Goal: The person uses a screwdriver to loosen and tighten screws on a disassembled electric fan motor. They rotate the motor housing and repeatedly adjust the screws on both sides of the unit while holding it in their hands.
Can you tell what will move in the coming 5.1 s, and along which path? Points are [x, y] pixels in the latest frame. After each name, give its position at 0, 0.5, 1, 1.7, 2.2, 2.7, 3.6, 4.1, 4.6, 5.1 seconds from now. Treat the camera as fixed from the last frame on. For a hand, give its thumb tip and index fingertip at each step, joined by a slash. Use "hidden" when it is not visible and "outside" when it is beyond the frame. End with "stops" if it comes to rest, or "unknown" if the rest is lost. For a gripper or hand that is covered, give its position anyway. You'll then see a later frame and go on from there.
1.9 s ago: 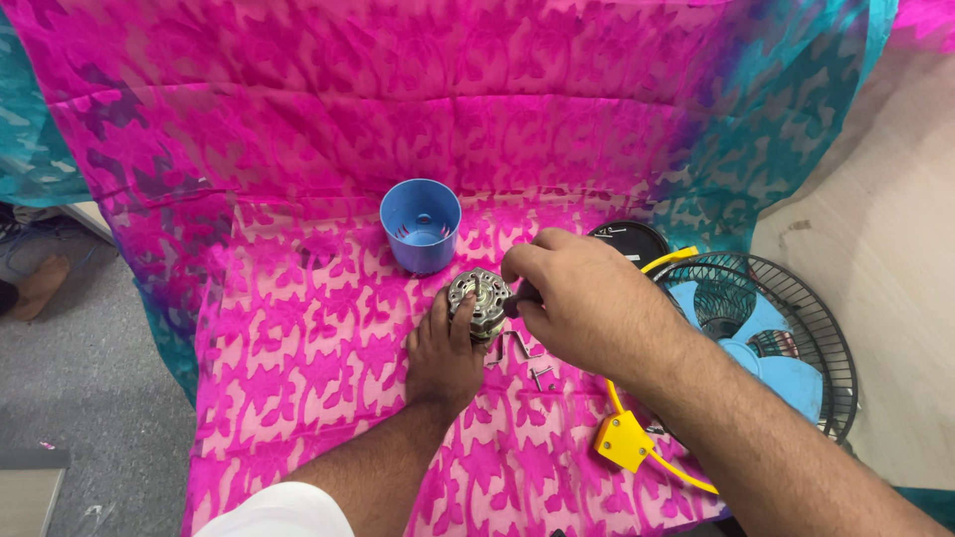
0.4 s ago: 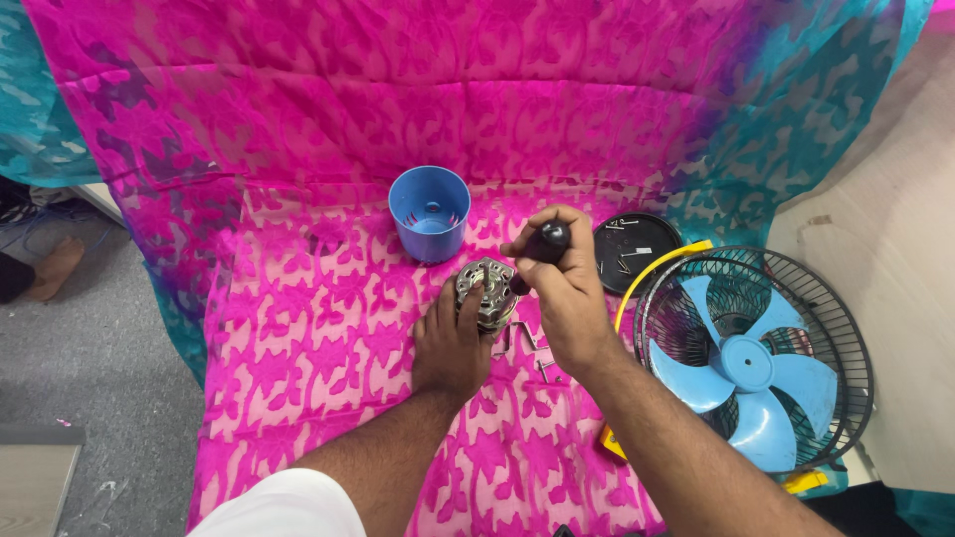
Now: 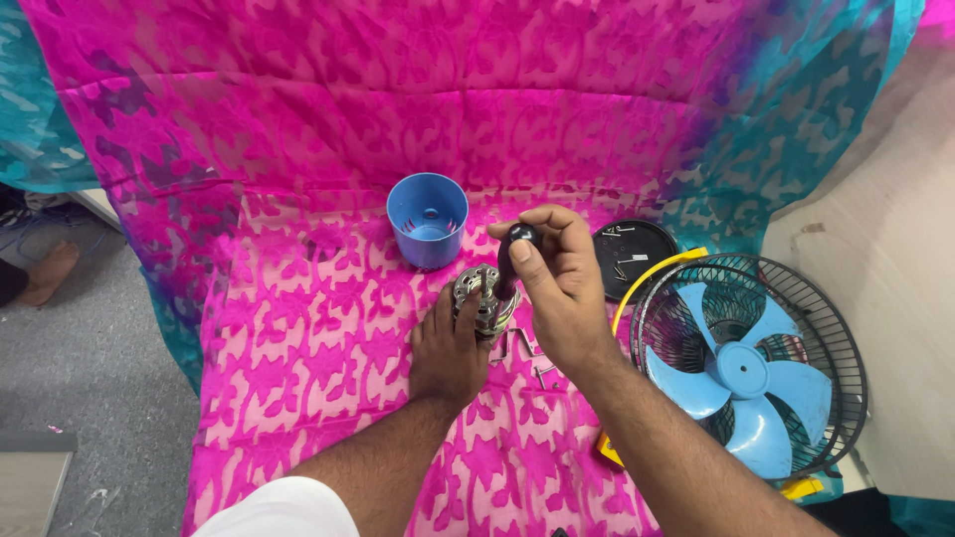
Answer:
metal fan motor: [483, 300] [482, 300] [478, 302] [483, 297] [484, 299] [484, 298] [481, 288] [467, 286] stops
black-handled screwdriver: [512, 260] [523, 258] [519, 266] [521, 261] [525, 255] [579, 293] [547, 301] stops
left hand: [488, 340]/[470, 286] [489, 340]/[471, 287] [490, 340]/[471, 287] [491, 337]/[471, 287] [489, 337]/[469, 288] [485, 341]/[469, 287] [499, 324]/[456, 277] [493, 312]/[440, 299] [467, 292]/[441, 298] [470, 295]/[444, 302]
right hand: [524, 247]/[524, 221] [498, 258]/[535, 224] [487, 267]/[515, 233] [503, 264]/[517, 226] [527, 252]/[537, 202] [575, 307]/[611, 305] [506, 351]/[513, 321] [500, 334]/[498, 297] [485, 337]/[494, 299] [492, 335]/[499, 303]

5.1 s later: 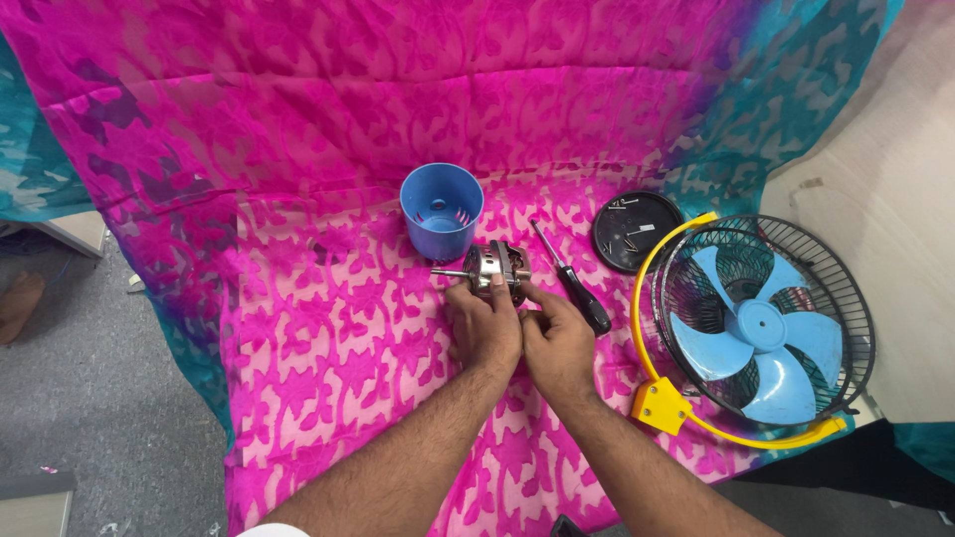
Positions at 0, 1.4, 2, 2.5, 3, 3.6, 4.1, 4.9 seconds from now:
metal fan motor: [497, 273] [498, 273] [500, 273] [494, 272] [487, 276] [487, 277] [488, 283] [511, 290]
long metal bolt: hidden hidden hidden hidden hidden [492, 311] [545, 321] hidden
left hand: [500, 280]/[471, 289] [503, 283]/[473, 290] [505, 282]/[468, 285] [495, 290]/[465, 291] [475, 301]/[462, 299] [484, 317]/[473, 312] [495, 328]/[457, 261] [494, 325]/[493, 260]
right hand: [527, 317]/[530, 285] [533, 288]/[534, 293] [547, 305]/[538, 297] [513, 299]/[517, 271] [509, 307]/[511, 272] [505, 324]/[504, 281] [550, 330]/[558, 318] [518, 330]/[521, 263]

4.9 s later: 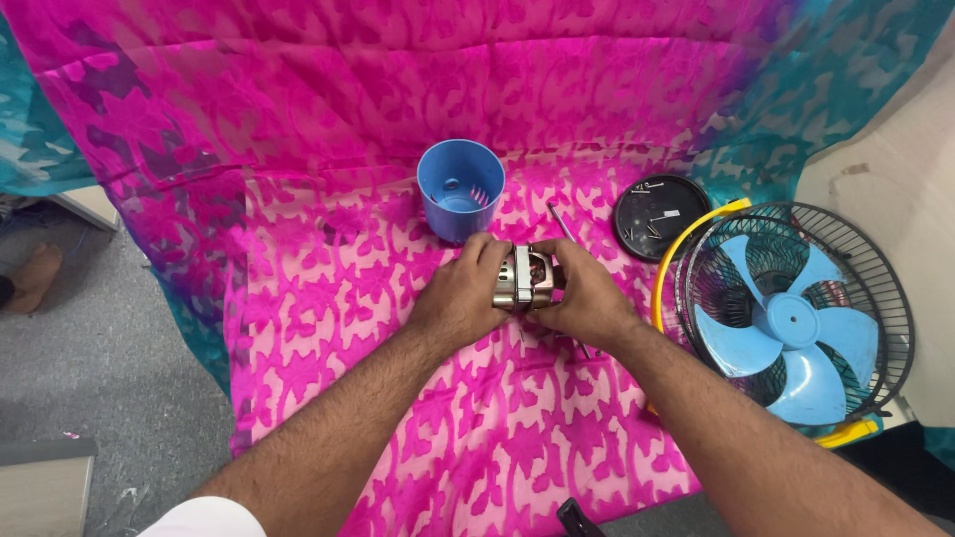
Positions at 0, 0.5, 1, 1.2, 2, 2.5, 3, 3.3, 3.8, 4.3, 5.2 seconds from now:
metal fan motor: [522, 279] [531, 290] [540, 296] [540, 296] [545, 299] [573, 293] [623, 283] [622, 282] [616, 281] [617, 276] [605, 275]
left hand: [504, 315]/[504, 247] [523, 329]/[506, 225] [535, 350]/[519, 248] [544, 344]/[528, 248] [544, 347]/[539, 253] [578, 338]/[563, 240] [605, 336]/[609, 237] [599, 322]/[613, 236] [583, 328]/[611, 241] [589, 328]/[602, 236] [600, 346]/[608, 228]
right hand: [528, 321]/[533, 251] [545, 328]/[534, 258] [542, 341]/[536, 257] [545, 339]/[536, 254] [544, 338]/[548, 258] [558, 278]/[570, 251] [636, 267]/[620, 245] [622, 276]/[618, 238] [614, 287]/[617, 242] [636, 252]/[608, 238] [585, 275]/[598, 241]

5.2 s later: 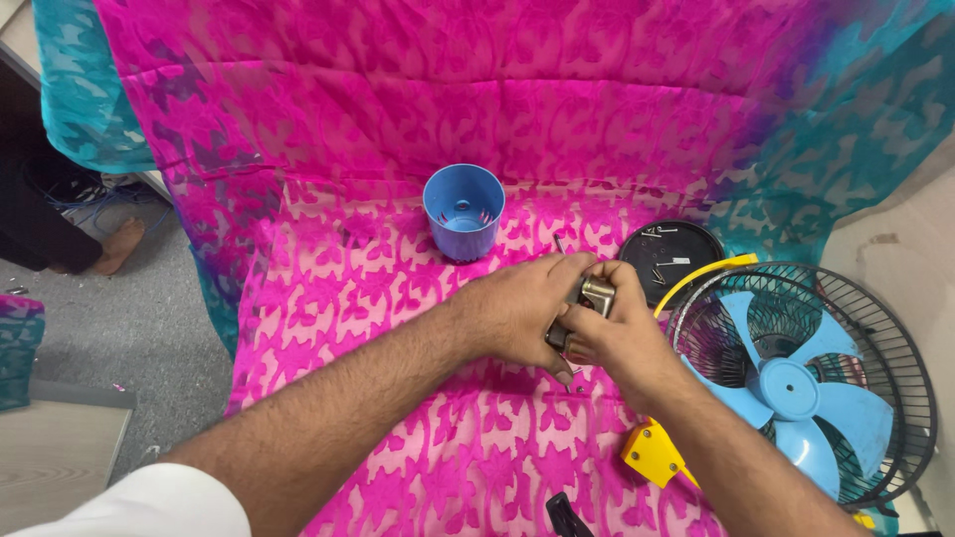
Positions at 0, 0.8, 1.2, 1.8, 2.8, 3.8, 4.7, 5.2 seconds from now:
metal fan motor: [583, 312] [553, 301] [562, 299] [552, 292] [548, 294] [520, 280] [515, 277] [512, 277]
black-handled screwdriver: [558, 245] [558, 245] [558, 245] [558, 245] [558, 245] [588, 292] [561, 379] [553, 387]
left hand: [565, 382]/[591, 266] [539, 344]/[540, 269] [552, 342]/[551, 270] [557, 335]/[539, 258] [557, 341]/[535, 264] [530, 317]/[484, 259] [524, 309]/[483, 263] [522, 302]/[483, 268]
right hand: [563, 309]/[587, 279] [535, 314]/[571, 279] [542, 313]/[580, 276] [582, 263]/[578, 268] [573, 297]/[570, 279] [582, 306]/[602, 281] [550, 389]/[552, 362] [544, 401]/[536, 378]

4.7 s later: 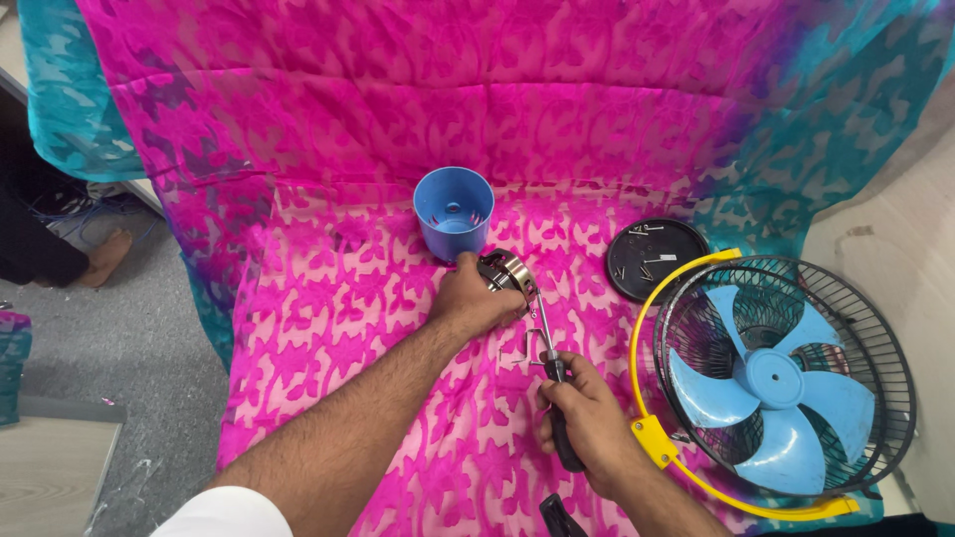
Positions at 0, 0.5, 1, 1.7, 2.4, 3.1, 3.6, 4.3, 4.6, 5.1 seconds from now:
metal fan motor: [506, 277] [503, 277] [502, 277] [491, 289] [503, 305] [506, 307] [505, 308] [506, 323] stops
black-handled screwdriver: [555, 376] [548, 384] [540, 382] [577, 385] [550, 311] [582, 367] [573, 390] [570, 400] stops
left hand: [516, 308]/[474, 265] [514, 301]/[474, 270] [515, 300]/[473, 270] [498, 270]/[492, 278] [512, 296]/[518, 311] [520, 330]/[484, 279] [516, 329]/[482, 285] [516, 362]/[514, 291] [516, 361]/[512, 293] [519, 358]/[508, 285]
right hand: [545, 386]/[546, 360] [539, 398]/[530, 376] [532, 374]/[523, 366] [559, 399]/[560, 380] [523, 318]/[539, 295] [571, 388]/[577, 338] [575, 403]/[569, 379] [571, 417]/[563, 383] [568, 418]/[564, 385] [584, 414]/[567, 400]

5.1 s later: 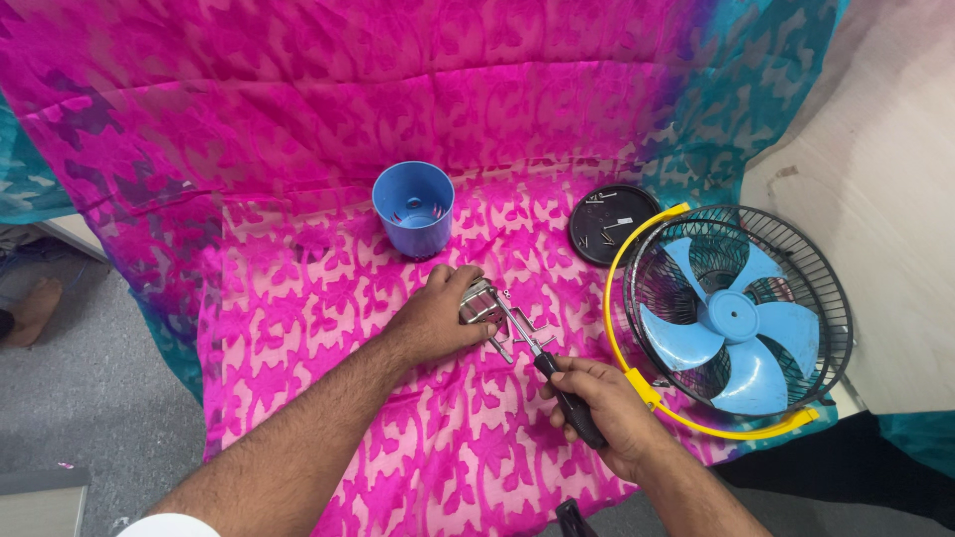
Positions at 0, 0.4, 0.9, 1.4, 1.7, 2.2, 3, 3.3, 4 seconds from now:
black-handled screwdriver: [548, 365] [552, 363] [547, 369] [560, 364] [571, 355] stops
right hand: [564, 376]/[546, 368] [574, 369]/[561, 378] [565, 384]/[553, 392] [590, 375]/[574, 375] [611, 364]/[598, 372] [601, 376]/[586, 364] [604, 375]/[592, 368] [605, 375]/[599, 364] [607, 379]/[603, 370]

